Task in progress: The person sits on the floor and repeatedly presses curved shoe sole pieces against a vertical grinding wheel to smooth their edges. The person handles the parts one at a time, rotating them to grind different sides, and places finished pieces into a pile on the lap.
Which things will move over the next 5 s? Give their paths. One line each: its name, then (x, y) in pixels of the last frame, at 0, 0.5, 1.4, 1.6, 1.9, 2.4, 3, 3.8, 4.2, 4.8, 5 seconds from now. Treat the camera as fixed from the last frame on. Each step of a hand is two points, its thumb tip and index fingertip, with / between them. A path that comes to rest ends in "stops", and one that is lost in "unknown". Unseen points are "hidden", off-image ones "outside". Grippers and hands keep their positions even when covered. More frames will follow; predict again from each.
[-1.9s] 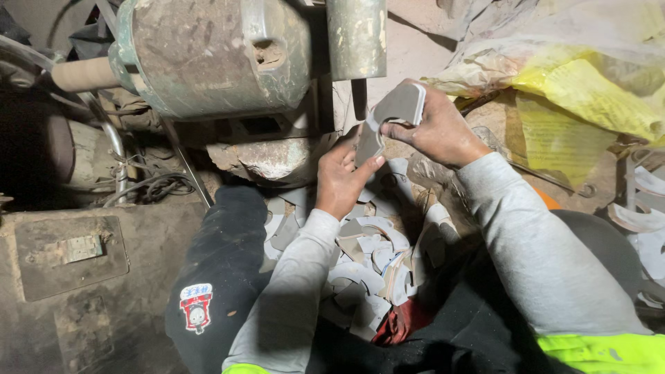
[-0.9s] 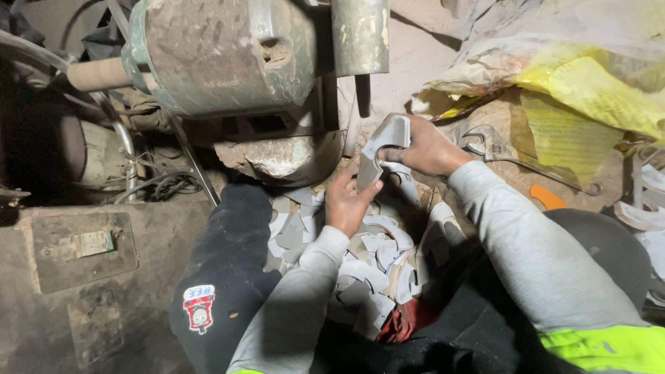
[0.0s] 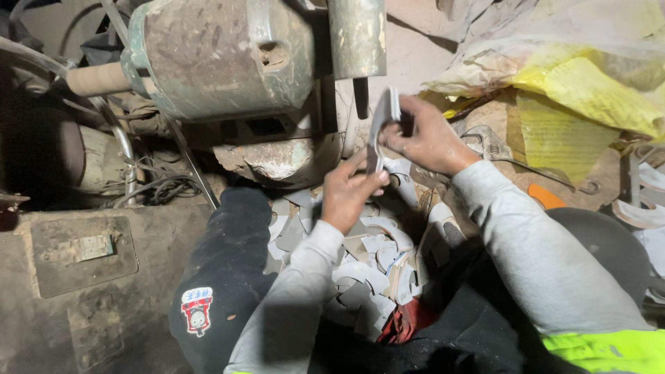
curved grey and white sole piece: (379, 127) (371, 141) (376, 112) (373, 113) (370, 120) hidden hidden hidden hidden hidden hidden
curved grey and white sole piece with orange stripe: hidden hidden hidden hidden hidden hidden hidden (407, 121) (389, 120) (388, 124) (388, 149)
left hand: (381, 177)/(369, 152) (379, 183)/(382, 166) (380, 157)/(372, 130) (377, 151)/(378, 126) (372, 170)/(374, 145) (331, 261)/(335, 246) (351, 226)/(345, 202) (391, 179)/(386, 162) (377, 165)/(387, 171) (378, 171)/(389, 173) (380, 198)/(368, 202)
right hand: (386, 138)/(384, 120) (380, 142)/(382, 134) (382, 114)/(389, 99) (379, 108)/(383, 95) (379, 125)/(380, 114) (410, 177)/(402, 167) (371, 183)/(364, 175) (409, 99)/(409, 103) (388, 102)/(389, 104) (383, 108)/(392, 111) (395, 142)/(403, 140)

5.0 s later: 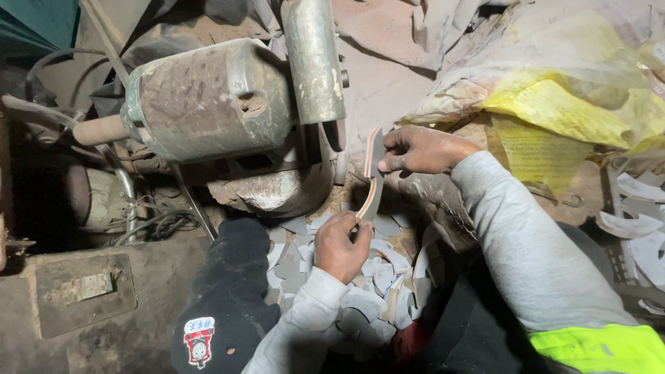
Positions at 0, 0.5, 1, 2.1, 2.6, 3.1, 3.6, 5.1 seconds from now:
curved grey and white sole piece with orange stripe: (374, 175) (372, 151) (393, 165) (385, 141) (379, 151) (377, 151) (369, 161) (365, 141)
left hand: (370, 223)/(360, 226) (361, 195)/(372, 198) (397, 210)/(401, 208) (433, 175)/(436, 182) (369, 183)/(372, 173) (378, 197)/(357, 167) (393, 188)/(402, 180) (388, 163)/(402, 160)
right hand: (380, 168)/(388, 166) (365, 127)/(372, 129) (376, 142)/(378, 146) (367, 126)/(373, 126) (364, 119)/(369, 105) (379, 143)/(380, 129) (364, 128)/(371, 135) (359, 121)/(365, 112)

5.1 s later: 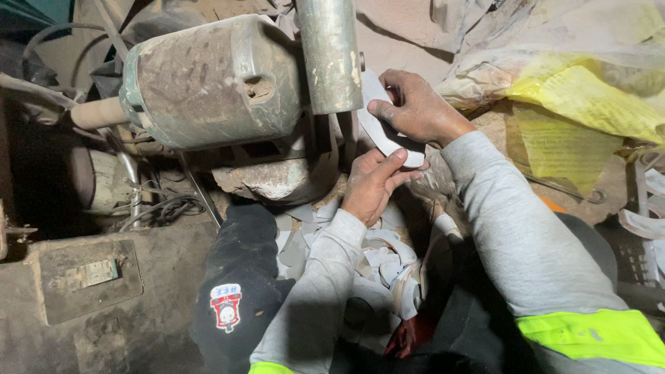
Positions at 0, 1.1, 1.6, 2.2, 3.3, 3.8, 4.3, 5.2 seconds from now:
curved grey and white sole piece with orange stripe: (376, 129) (376, 145) (381, 165) (388, 182) (379, 114) (398, 107) (369, 113) (372, 113)
left hand: (400, 152)/(414, 150) (400, 172)/(409, 166) (401, 193)/(399, 179) (388, 189)/(383, 174) (450, 106)/(458, 95) (437, 134)/(439, 127) (396, 155)/(404, 153) (416, 155)/(415, 171)
right hand: (371, 107)/(377, 97) (378, 116)/(382, 122) (386, 148)/(391, 142) (393, 170)/(403, 176) (393, 121)/(396, 111) (389, 114)/(401, 113) (374, 114)/(384, 113) (375, 122)/(391, 119)

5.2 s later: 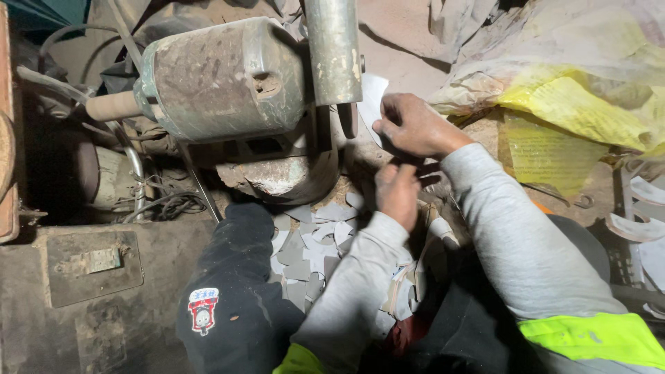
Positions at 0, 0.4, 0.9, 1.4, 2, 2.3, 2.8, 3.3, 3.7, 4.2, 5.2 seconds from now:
curved grey and white sole piece with orange stripe: (372, 116) (389, 134) (378, 114) (383, 99) (386, 158) (407, 147) (382, 170) (381, 174) (388, 140) (367, 114) (374, 113)
left hand: (413, 158)/(412, 173) (408, 172)/(405, 171) (434, 159)/(441, 161) (427, 155)/(432, 160) (385, 186)/(381, 179) (400, 183)/(398, 181) (342, 188)/(352, 202) (353, 180)/(385, 191) (379, 181)/(378, 165) (372, 164)/(366, 159) (374, 155)/(367, 137)
right hand: (375, 124)/(389, 123) (394, 124)/(399, 122) (379, 106)/(382, 110) (371, 102)/(375, 98) (393, 145)/(385, 137) (406, 117)/(410, 118) (404, 161)/(391, 127) (413, 148)/(421, 151) (397, 134)/(395, 99) (372, 135)/(375, 114) (374, 140)/(380, 119)

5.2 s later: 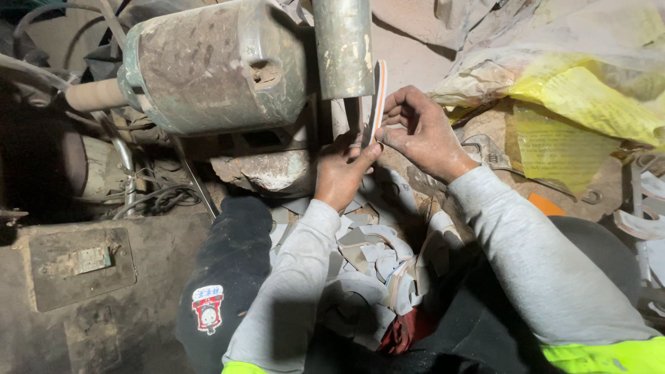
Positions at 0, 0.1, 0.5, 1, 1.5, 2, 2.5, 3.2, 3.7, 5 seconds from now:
curved grey and white sole piece with orange stripe: (377, 104) (374, 102) (369, 115) (367, 115) (365, 127) (382, 138) (370, 121) (367, 130) (370, 124) (382, 144)
left hand: (377, 148)/(369, 129) (374, 145)/(369, 129) (372, 140)/(373, 127) (370, 146)/(369, 133) (372, 175)/(367, 151) (381, 183)/(363, 151) (377, 149)/(376, 128) (375, 181)/(367, 152) (375, 175)/(361, 139) (377, 186)/(359, 154)
right hand: (377, 133)/(384, 110) (377, 131)/(382, 108) (373, 125)/(378, 102) (372, 131)/(375, 108) (372, 157)/(376, 136) (390, 160)/(387, 130) (375, 120)/(379, 96) (374, 154)/(375, 129) (375, 151)/(381, 122) (388, 163)/(382, 127)

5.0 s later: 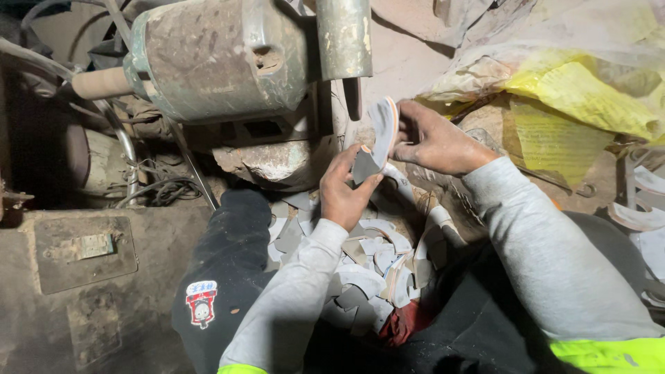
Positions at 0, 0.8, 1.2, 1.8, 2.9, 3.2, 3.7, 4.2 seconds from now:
curved grey and white sole piece with orange stripe: (381, 137) (383, 121) (375, 112) (372, 114) (380, 109) (375, 109) (379, 115) (372, 116)
left hand: (376, 179)/(359, 147) (385, 167)/(370, 136) (378, 147)/(374, 126) (375, 146)/(368, 120) (386, 156)/(370, 128) (383, 148)/(382, 126) (388, 157)/(374, 127) (381, 146)/(381, 129)
right hand: (387, 155)/(381, 119) (391, 133)/(385, 105) (383, 116)/(383, 90) (378, 117)/(379, 94) (387, 122)/(397, 96) (380, 115)/(385, 94) (384, 128)/(387, 106) (379, 113)/(382, 93)

